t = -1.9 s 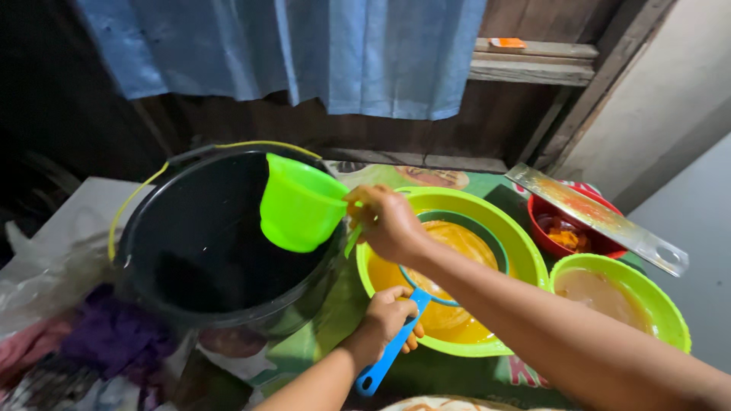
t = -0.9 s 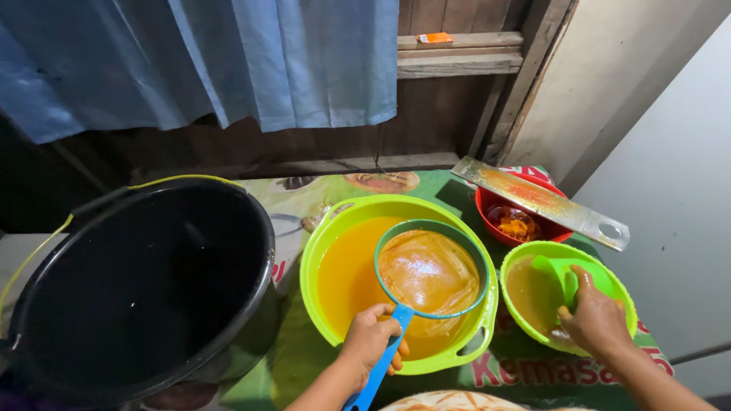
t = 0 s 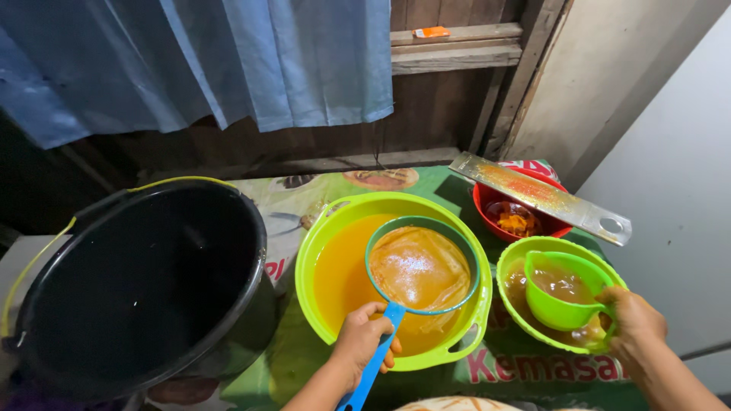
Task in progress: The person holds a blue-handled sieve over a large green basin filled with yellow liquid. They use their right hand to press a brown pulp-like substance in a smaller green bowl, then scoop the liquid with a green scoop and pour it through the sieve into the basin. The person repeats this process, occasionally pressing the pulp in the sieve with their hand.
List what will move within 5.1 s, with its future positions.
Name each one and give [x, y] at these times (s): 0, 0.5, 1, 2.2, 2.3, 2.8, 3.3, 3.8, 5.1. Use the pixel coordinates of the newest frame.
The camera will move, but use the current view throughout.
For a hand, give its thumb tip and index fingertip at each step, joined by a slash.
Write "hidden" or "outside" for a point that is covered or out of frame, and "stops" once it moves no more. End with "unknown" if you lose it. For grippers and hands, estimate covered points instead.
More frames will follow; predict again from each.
blue-handled sieve: [419, 272] [419, 271] [414, 272] [370, 263] [370, 262] [392, 251] [408, 250] [417, 249] [418, 260]
green plastic scoop cup: [564, 291] [550, 255] [503, 256] [316, 269] [324, 271] [441, 228] [551, 225] [597, 276] [572, 302]
left hand: [390, 326]/[395, 312] [391, 323]/[391, 310] [393, 325]/[390, 312] [351, 317]/[356, 307] [353, 316]/[358, 307] [374, 309]/[377, 296] [393, 305]/[394, 296] [403, 305]/[404, 297] [405, 318]/[406, 311]
right hand: [601, 294]/[608, 289] [583, 245]/[576, 232] [506, 228]/[504, 208] [400, 251]/[384, 227] [402, 255]/[383, 231] [453, 202]/[458, 179] [565, 207]/[565, 197] [563, 283]/[565, 259] [578, 288]/[582, 276]

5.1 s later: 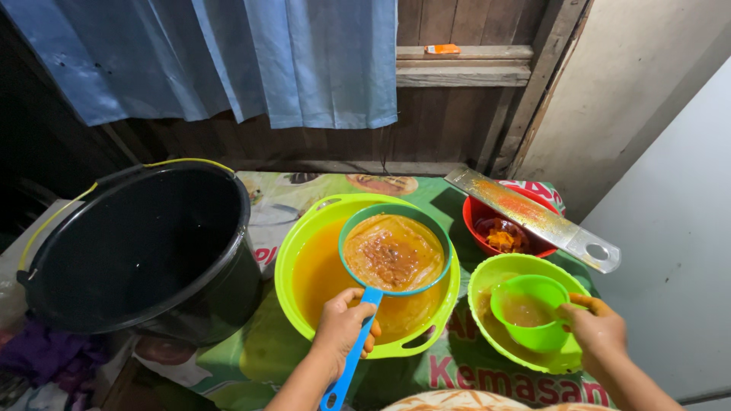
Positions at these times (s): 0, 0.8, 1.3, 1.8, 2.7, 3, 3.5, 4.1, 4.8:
blue-handled sieve: [393, 256] [398, 263] [394, 264] [390, 264] [395, 262] [390, 260] [379, 248] [360, 250] [359, 255]
green plastic scoop cup: [533, 313] [470, 236] [435, 228] [413, 205] [540, 316] [524, 310] stops
left hand: [372, 307]/[376, 302] [378, 313]/[377, 315] [379, 311]/[375, 318] [376, 310]/[372, 318] [379, 309]/[373, 318] [375, 308]/[369, 318] [359, 306]/[354, 315] [337, 300]/[332, 307] [335, 299]/[330, 305]
right hand: [560, 309]/[567, 298] [498, 223]/[497, 204] [452, 224]/[453, 199] [427, 251]/[409, 228] [569, 304]/[584, 295] [466, 257]/[466, 240] [365, 284]/[364, 273] [358, 285]/[353, 278] [370, 271]/[364, 263]

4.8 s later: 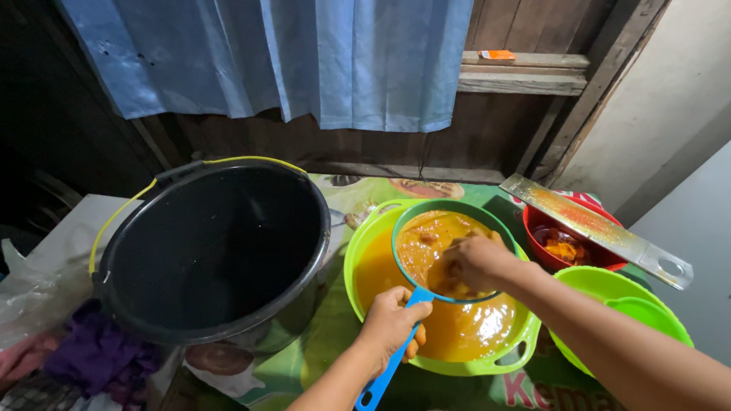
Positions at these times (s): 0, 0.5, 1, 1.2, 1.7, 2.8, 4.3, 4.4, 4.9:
blue-handled sieve: [450, 258] [457, 255] [453, 241] [458, 238] [459, 235] [462, 253] [458, 255] stops
left hand: [428, 305]/[420, 311] [432, 304]/[424, 309] [435, 290]/[427, 297] [440, 286]/[433, 294] [444, 284]/[437, 292] [437, 299]/[432, 302] stops
right hand: [450, 275]/[440, 266] [433, 250]/[419, 239] [452, 249]/[445, 246] [454, 224]/[455, 204] [420, 257]/[415, 248] [431, 280]/[433, 266] [441, 200]/[457, 228] [436, 209]/[456, 234] [445, 285]/[446, 281]

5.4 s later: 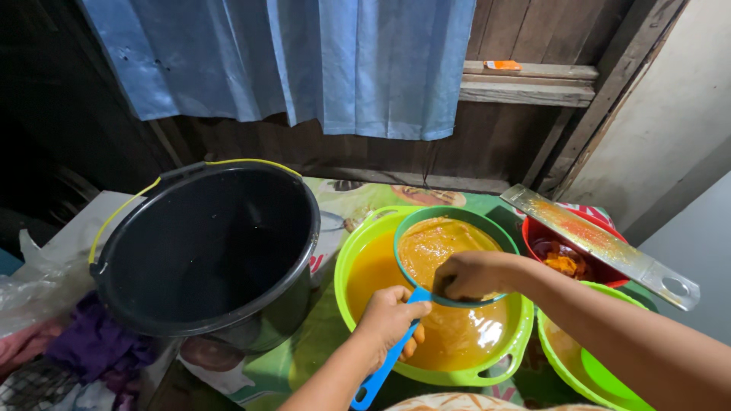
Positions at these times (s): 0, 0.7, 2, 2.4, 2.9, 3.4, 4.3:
blue-handled sieve: [452, 261] [459, 271] [476, 275] stops
green plastic scoop cup: [607, 373] [607, 373] [607, 373] [640, 352] [645, 358] [612, 334] [636, 336]
left hand: [429, 305]/[423, 311] [428, 312]/[423, 318] [446, 314]/[439, 321] stops
right hand: [448, 298]/[439, 300] [447, 200]/[459, 228] [622, 320]/[617, 306] [674, 376]/[700, 353] [669, 390]/[701, 383] [611, 354]/[635, 323] [641, 369]/[623, 318]

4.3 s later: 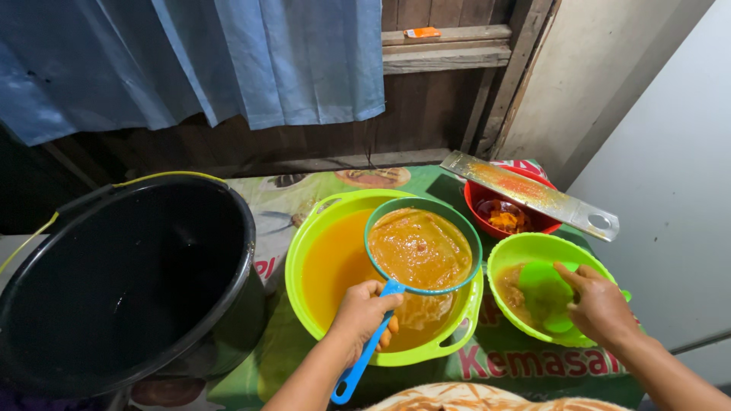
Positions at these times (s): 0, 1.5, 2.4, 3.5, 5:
green plastic scoop cup: [553, 293] [518, 293] [475, 228] [552, 266] [485, 220]
right hand: [575, 305]/[555, 263] [539, 303]/[539, 292] [490, 239]/[474, 199] [551, 302]/[523, 272] [506, 244]/[492, 208]

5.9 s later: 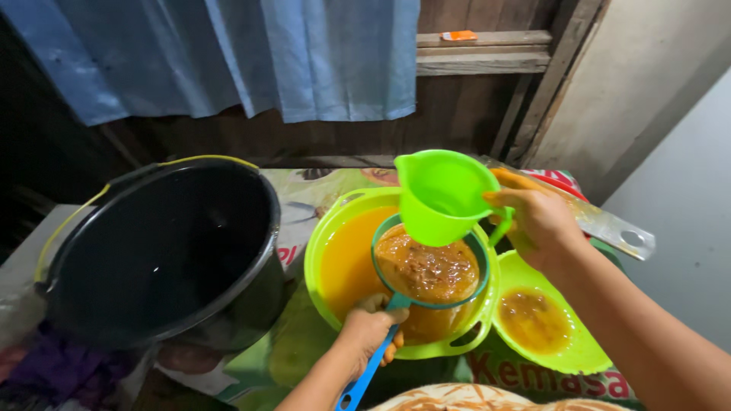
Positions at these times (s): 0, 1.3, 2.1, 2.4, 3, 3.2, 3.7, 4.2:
blue-handled sieve: [426, 266] [373, 271] [421, 259] [435, 253] [429, 251] [423, 252] [405, 256] [392, 256]
green plastic scoop cup: [444, 196] [226, 242] stops
small green bowl: [551, 313] [551, 313] [560, 316] [577, 314] [614, 225] [557, 201] [454, 192] [396, 184]
left hand: [405, 310]/[401, 316] [348, 313]/[346, 314] [394, 301]/[388, 307] [410, 295]/[404, 300] [405, 293]/[399, 299] [400, 296]/[393, 301] [383, 301]/[377, 306] [370, 299]/[365, 307]
right hand: [491, 197]/[481, 174] [325, 208]/[329, 216] [597, 342]/[627, 334] [632, 354]/[636, 347] [698, 240]/[698, 218] [640, 206]/[641, 183] [522, 179]/[514, 134] [481, 193]/[456, 153]

